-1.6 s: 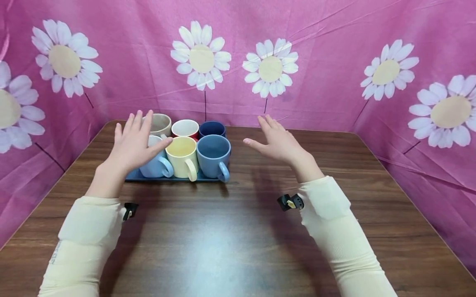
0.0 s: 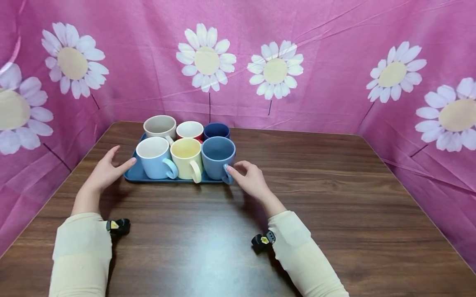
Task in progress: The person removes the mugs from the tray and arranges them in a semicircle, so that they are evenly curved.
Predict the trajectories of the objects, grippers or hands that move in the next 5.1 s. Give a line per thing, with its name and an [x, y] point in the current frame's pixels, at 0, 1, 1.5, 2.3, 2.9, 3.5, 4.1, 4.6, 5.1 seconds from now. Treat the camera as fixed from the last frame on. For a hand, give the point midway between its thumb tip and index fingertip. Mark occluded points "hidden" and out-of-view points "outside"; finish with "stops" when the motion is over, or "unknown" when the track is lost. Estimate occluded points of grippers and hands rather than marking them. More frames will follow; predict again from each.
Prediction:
slate blue mug: [218, 158] [218, 158] [219, 157] [222, 153] [244, 159] [280, 156] [298, 141] [301, 131] [309, 127]
left hand: [126, 151] [135, 167] unknown
right hand: [234, 168] [227, 169] [225, 170] [230, 165] [256, 175] [291, 170] [306, 149] [308, 136] [317, 132]

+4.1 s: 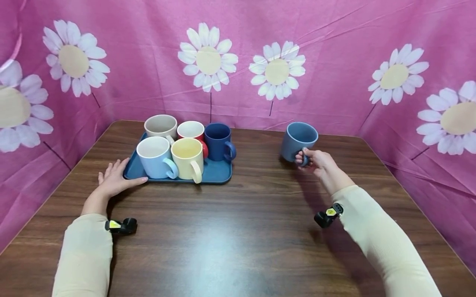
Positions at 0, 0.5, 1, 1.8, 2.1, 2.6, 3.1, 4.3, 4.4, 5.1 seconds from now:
slate blue mug: [299, 142] [303, 132] [311, 128] [307, 131] stops
right hand: [307, 150] [309, 138] [318, 134] [315, 136] [314, 136] unknown

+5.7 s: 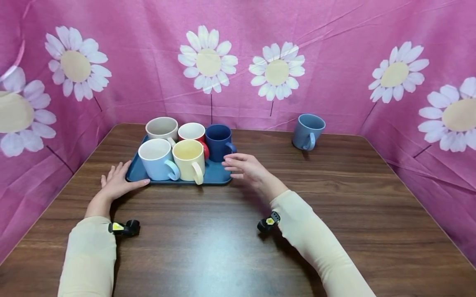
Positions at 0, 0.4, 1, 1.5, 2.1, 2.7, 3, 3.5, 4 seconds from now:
pale yellow mug: [189, 159] [189, 159] [189, 160] [189, 159] [189, 160] [193, 159] [201, 163] [224, 173] [251, 171]
right hand: [229, 159] [212, 163] [196, 169] [193, 168] [195, 170] [201, 169] [212, 174] [241, 187] [271, 185]

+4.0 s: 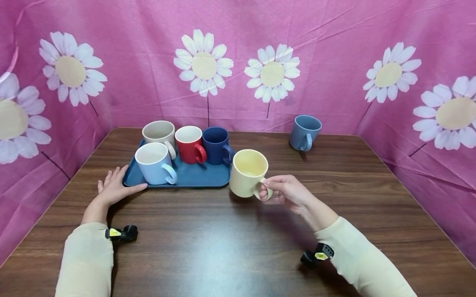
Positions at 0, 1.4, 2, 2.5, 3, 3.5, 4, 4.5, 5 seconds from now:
pale yellow mug: [248, 172] [280, 141] [280, 136] stops
right hand: [268, 186] [293, 148] [291, 141] stops

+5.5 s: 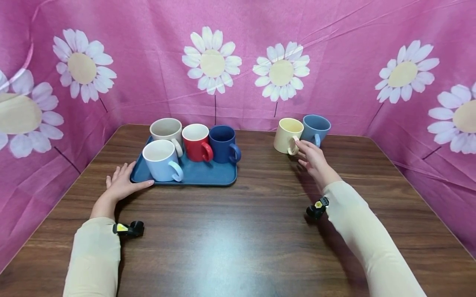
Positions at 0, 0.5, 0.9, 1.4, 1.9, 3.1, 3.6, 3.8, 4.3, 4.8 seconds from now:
right hand: [303, 141] [305, 146] [296, 151] [276, 159] [243, 166] [181, 167] [173, 168] stops

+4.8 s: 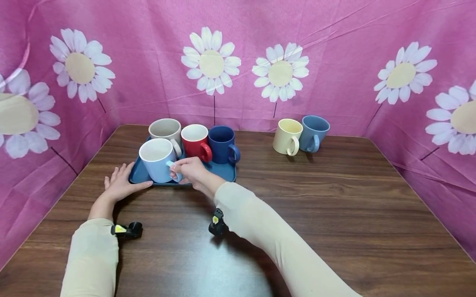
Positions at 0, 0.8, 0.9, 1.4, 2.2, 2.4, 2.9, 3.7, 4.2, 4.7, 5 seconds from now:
light blue mug with white inside: [158, 160] [165, 159] [167, 159] [191, 164] [246, 170] [258, 170] [288, 171] [331, 165] [343, 157] [342, 149] [341, 148]
right hand: [171, 169] [183, 169] [186, 170] [211, 177] [269, 185] [282, 186] [312, 189] [353, 181] [361, 167] [355, 157] [354, 155]

